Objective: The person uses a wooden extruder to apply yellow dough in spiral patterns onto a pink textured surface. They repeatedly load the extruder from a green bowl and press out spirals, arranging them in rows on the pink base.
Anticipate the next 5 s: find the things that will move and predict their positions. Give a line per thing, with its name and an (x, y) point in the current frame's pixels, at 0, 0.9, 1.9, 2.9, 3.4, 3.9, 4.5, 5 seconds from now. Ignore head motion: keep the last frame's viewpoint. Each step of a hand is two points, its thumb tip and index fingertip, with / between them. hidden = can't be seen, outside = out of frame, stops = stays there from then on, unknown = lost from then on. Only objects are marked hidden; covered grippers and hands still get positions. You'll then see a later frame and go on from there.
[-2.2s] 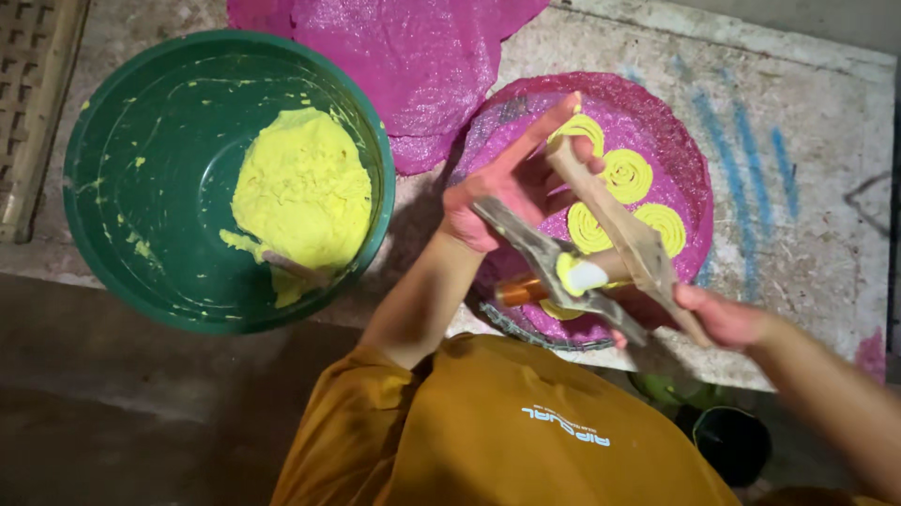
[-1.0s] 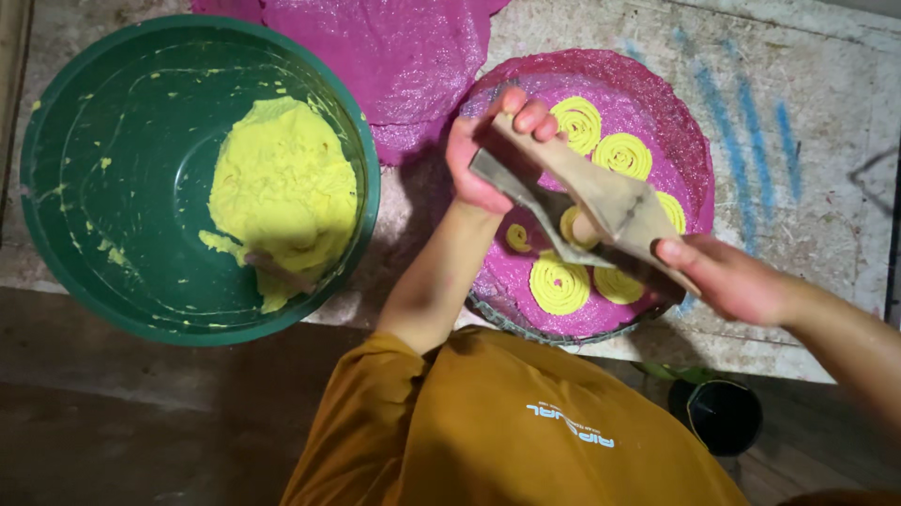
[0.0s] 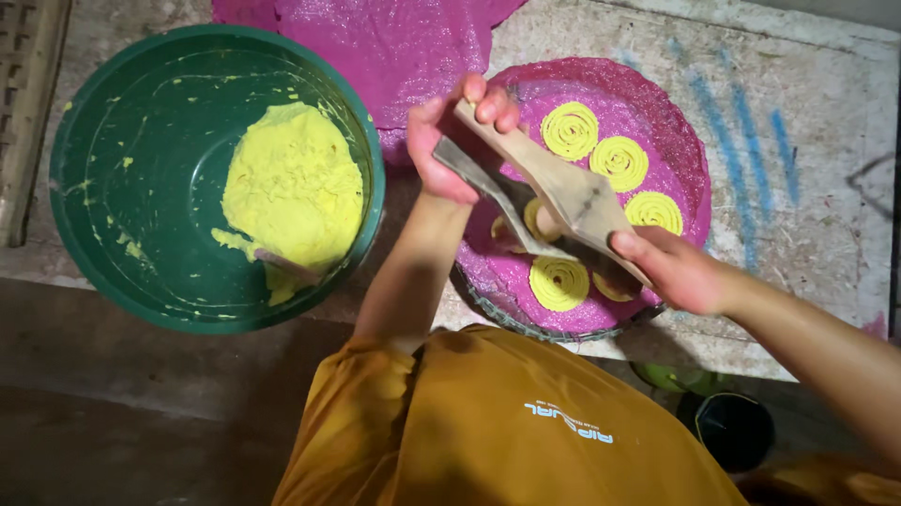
wooden dough extruder: (566, 208) (596, 217) (623, 155) (712, 251) (744, 247) (696, 233) (580, 195) (571, 182)
round tray covered in pink mesh: (577, 198) (577, 198) (577, 198) (581, 219) (573, 206) (537, 212) (543, 201) (543, 201)
left hand: (437, 103)/(470, 100) (465, 114)/(499, 111) (533, 185)/(545, 151) (478, 261)/(490, 243) (456, 176)/(424, 139) (452, 277)/(406, 243) (465, 94)/(491, 115) (457, 83)/(476, 103)
right hand: (626, 239)/(609, 270) (651, 235)/(641, 289) (668, 198)/(649, 221) (751, 321)/(668, 273) (777, 318)/(685, 271) (740, 298)/(664, 267) (628, 223)/(620, 245) (608, 215)/(605, 225)

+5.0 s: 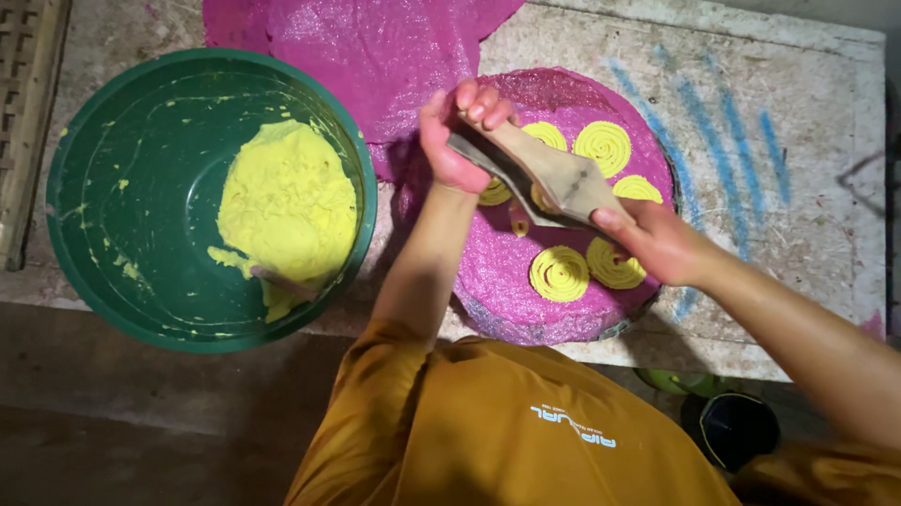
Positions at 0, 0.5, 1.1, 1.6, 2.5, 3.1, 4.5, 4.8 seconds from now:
wooden dough extruder: (560, 186) (569, 173) (566, 168) (601, 179) (615, 207) (641, 181) (725, 257) (722, 254)
left hand: (441, 95)/(460, 112) (434, 77)/(464, 92) (427, 66)/(459, 84) (473, 88)/(499, 104) (495, 103)/(527, 115) (537, 210)/(537, 176) (525, 202)/(519, 205) (523, 213)/(531, 203)
right hand: (600, 216)/(601, 226) (605, 203)/(603, 207) (601, 194)/(610, 219) (644, 203)/(656, 233) (661, 235)/(662, 272) (678, 221)/(664, 248) (757, 315)/(685, 291) (753, 314)/(682, 290)

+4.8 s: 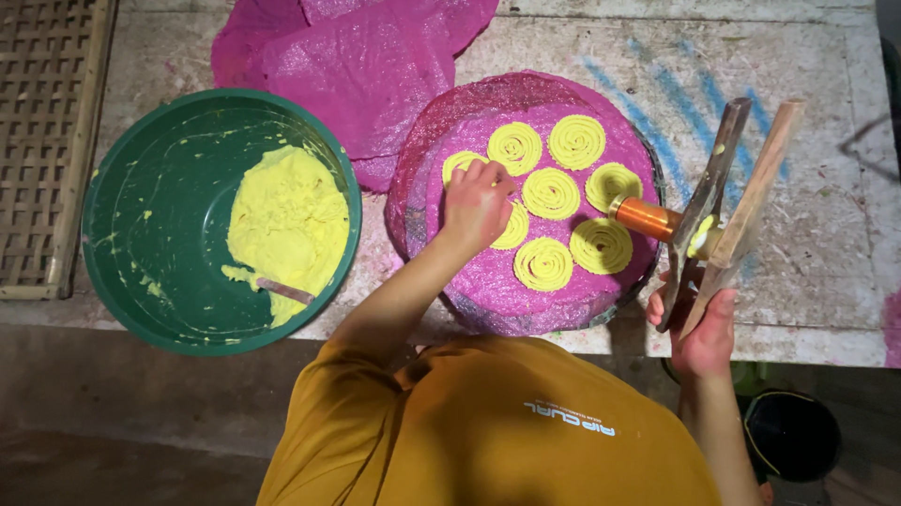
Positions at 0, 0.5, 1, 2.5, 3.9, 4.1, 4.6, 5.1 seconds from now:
wooden dough extruder: (707, 233) (705, 236) (624, 212) (346, 279) (512, 233) (535, 219) (544, 223) (529, 235)
left hand: (506, 204)/(513, 194) (505, 213)/(517, 207) (512, 193)/(510, 139) (393, 263)/(362, 234) (393, 182)/(409, 196) (408, 171)/(425, 181) (417, 164)/(434, 177) (401, 177)/(416, 194)
right hand: (739, 294)/(670, 273) (736, 296)/(671, 276) (673, 262)/(623, 270) (521, 204)/(512, 195) (563, 241)/(568, 250) (580, 223)/(600, 242) (596, 221)/(620, 249) (586, 236)/(601, 263)

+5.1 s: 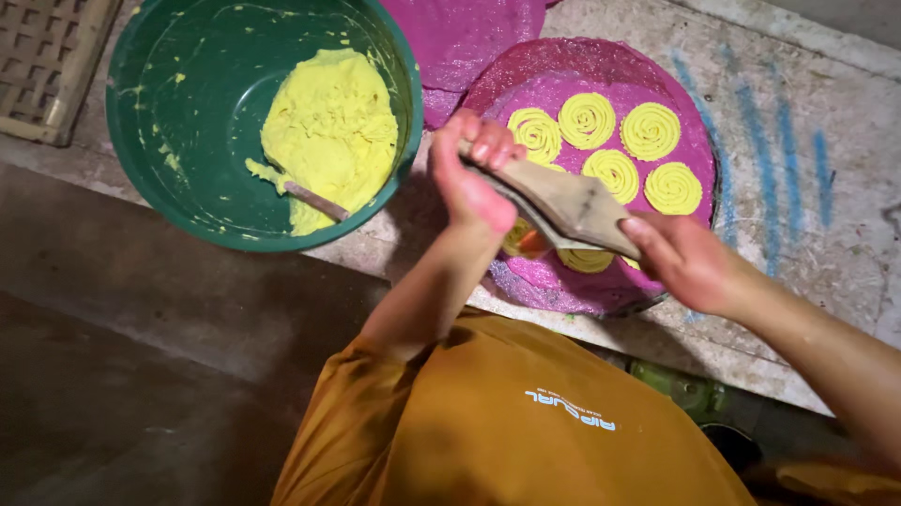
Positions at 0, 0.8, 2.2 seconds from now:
wooden dough extruder: (573, 211) (582, 219) (612, 139)
left hand: (457, 119)/(466, 141) (475, 116)/(480, 140) (508, 14)/(513, 46)
right hand: (630, 223)/(631, 253) (640, 230)/(645, 263) (653, 161)/(654, 170)

